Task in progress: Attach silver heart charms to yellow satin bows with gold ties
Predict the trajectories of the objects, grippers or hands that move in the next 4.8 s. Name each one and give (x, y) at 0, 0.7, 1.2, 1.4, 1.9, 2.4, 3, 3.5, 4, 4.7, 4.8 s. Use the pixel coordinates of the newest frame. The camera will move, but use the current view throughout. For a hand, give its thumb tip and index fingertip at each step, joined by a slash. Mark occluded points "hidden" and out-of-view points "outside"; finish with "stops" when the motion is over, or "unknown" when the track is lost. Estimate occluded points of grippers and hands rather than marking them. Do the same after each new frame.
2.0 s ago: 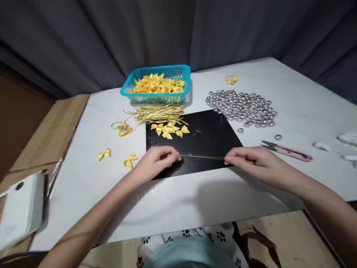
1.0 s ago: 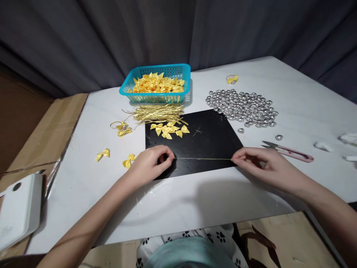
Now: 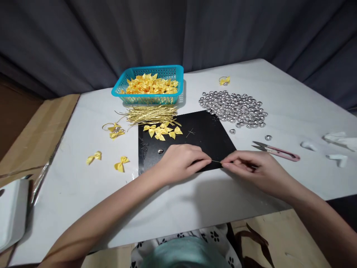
thin gold tie string: (216, 162) (207, 161) (215, 164) (214, 163) (212, 162) (207, 161) (201, 162) (198, 194) (178, 179) (178, 173) (176, 173)
left hand: (211, 162)/(211, 164) (196, 159)/(196, 161) (215, 161)/(213, 164) (210, 163)/(209, 165) (199, 164)/(198, 166) (189, 160)/(186, 164) (172, 159)/(169, 165) (201, 180)/(211, 186) (174, 157)/(177, 158) (183, 172)/(192, 170) (182, 174)/(192, 170)
right hand: (222, 165)/(224, 169) (218, 164)/(222, 169) (217, 164)/(220, 169) (217, 164)/(221, 169) (220, 163)/(225, 168) (224, 160)/(229, 166) (233, 166)/(237, 174) (203, 204)/(198, 202) (187, 213)/(188, 221) (184, 172)/(182, 188) (181, 172)/(177, 176)

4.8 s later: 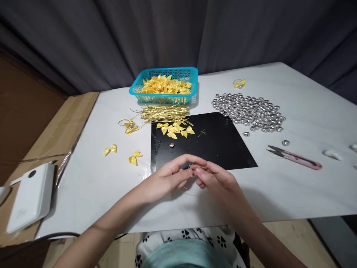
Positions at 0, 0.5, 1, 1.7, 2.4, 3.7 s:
thin gold tie string: (190, 168) (193, 169) (202, 164) (189, 167) (195, 162) (205, 153)
left hand: (198, 169)/(207, 166) (193, 167)/(203, 158) (191, 171)/(192, 170) (179, 165)/(179, 172) (175, 167)/(172, 173) (170, 158)/(171, 154)
right hand: (195, 168)/(190, 172) (192, 160)/(189, 169) (214, 152)/(211, 158) (198, 170)/(195, 177) (217, 155)/(215, 161) (258, 153)/(257, 161)

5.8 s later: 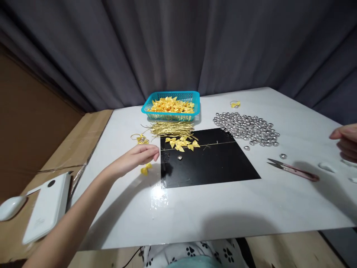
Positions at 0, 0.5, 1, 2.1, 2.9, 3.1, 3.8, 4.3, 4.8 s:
thin gold tie string: (218, 144) (212, 153) (205, 164) (183, 161) (194, 160) (193, 163) (190, 175) (229, 178) (228, 171)
pink thread snips: (294, 170) (294, 170) (294, 170) (327, 164) outside outside (257, 174) (221, 164) (203, 159)
left hand: (161, 147)/(154, 162) (145, 150)/(141, 162) (147, 114)/(138, 121) (167, 116)/(154, 128) (167, 119)/(154, 130) (169, 118)/(157, 130) (203, 143)/(199, 160) (221, 158)/(225, 172) (208, 141)/(211, 154)

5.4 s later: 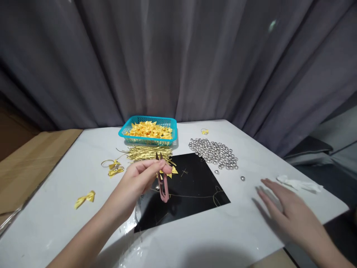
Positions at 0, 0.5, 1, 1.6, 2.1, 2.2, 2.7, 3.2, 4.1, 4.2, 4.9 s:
thin gold tie string: (201, 197) (172, 208) (163, 209) (151, 193) (162, 190) (166, 190) (168, 206) (167, 215) (165, 211) (166, 212) (166, 215)
pink thread snips: (162, 181) (117, 162) (152, 187) (183, 176) (183, 183) (194, 182) (183, 208) (191, 227) (191, 217) (190, 221) (178, 221)
left hand: (169, 160)/(169, 175) (105, 136)/(108, 153) (153, 158)/(157, 174) (163, 167)/(169, 176) (160, 178)/(165, 189) (159, 180)/(160, 195) (164, 186)/(164, 206) (158, 190)/(161, 202) (172, 227)/(175, 202) (172, 226)/(175, 202) (172, 230)/(176, 207)
right hand: (255, 196)/(251, 185) (257, 195)/(248, 191) (230, 187)/(217, 188) (171, 178)/(170, 181) (173, 184)/(175, 197) (182, 182)/(183, 194) (166, 202)/(167, 213) (174, 218)/(177, 237) (189, 221)/(195, 226) (185, 227)/(191, 235) (172, 218)/(189, 237)

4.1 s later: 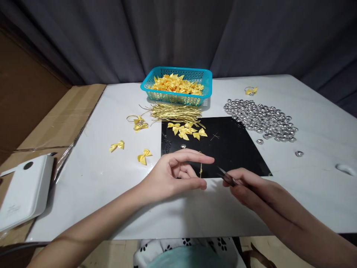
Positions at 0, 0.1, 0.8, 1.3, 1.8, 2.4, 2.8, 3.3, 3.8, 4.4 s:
thin gold tie string: (201, 170) (201, 170) (200, 174) (200, 175) (199, 177) (198, 177) (198, 178) (199, 179) (201, 184) (202, 189)
pink thread snips: (233, 182) (231, 185) (215, 182) (214, 182) (213, 183) (213, 185) (213, 185) (213, 186) (238, 194) (280, 170)
left hand: (210, 186)/(214, 162) (210, 185)/(214, 162) (207, 189)/(213, 168) (207, 191)/(215, 171) (207, 193)/(214, 171) (207, 195)/(215, 173) (206, 197)/(216, 173) (205, 199)/(217, 174) (207, 200)/(217, 175) (206, 205)/(216, 168)
right hand: (232, 185)/(237, 192) (224, 190)/(230, 199) (209, 178)/(226, 199) (207, 181)/(228, 200) (206, 181)/(225, 201) (205, 182)/(226, 202) (203, 187)/(223, 202) (204, 186)/(224, 202) (230, 197)/(254, 214) (270, 171)/(272, 170)

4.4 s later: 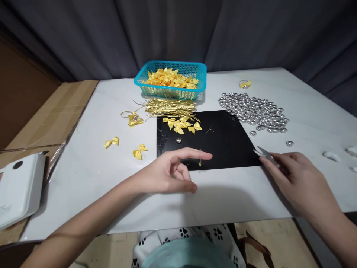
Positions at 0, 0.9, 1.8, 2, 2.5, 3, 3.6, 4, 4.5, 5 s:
thin gold tie string: (196, 179) (189, 171) (199, 164) (204, 177) (199, 175) (207, 171) (193, 151) (185, 148) (200, 171) (199, 175)
pink thread snips: (272, 159) (284, 156) (296, 161) (302, 163) stops
left hand: (200, 193)/(210, 159) (196, 180)/(202, 147) (207, 175)/(212, 126) (216, 185)/(220, 144) (206, 185)/(212, 137) (213, 177)/(207, 137) (187, 145)/(172, 127) (167, 135)/(157, 126) (201, 166)/(201, 195) (202, 172)/(201, 184)
right hand: (263, 160)/(264, 160) (281, 157)/(288, 146) (255, 146)/(239, 135) (210, 153)/(205, 154) (275, 134)/(270, 135) (266, 139)/(267, 119) (195, 161)/(191, 171) (206, 158)/(200, 164) (206, 171)/(199, 182) (202, 184)/(196, 184)

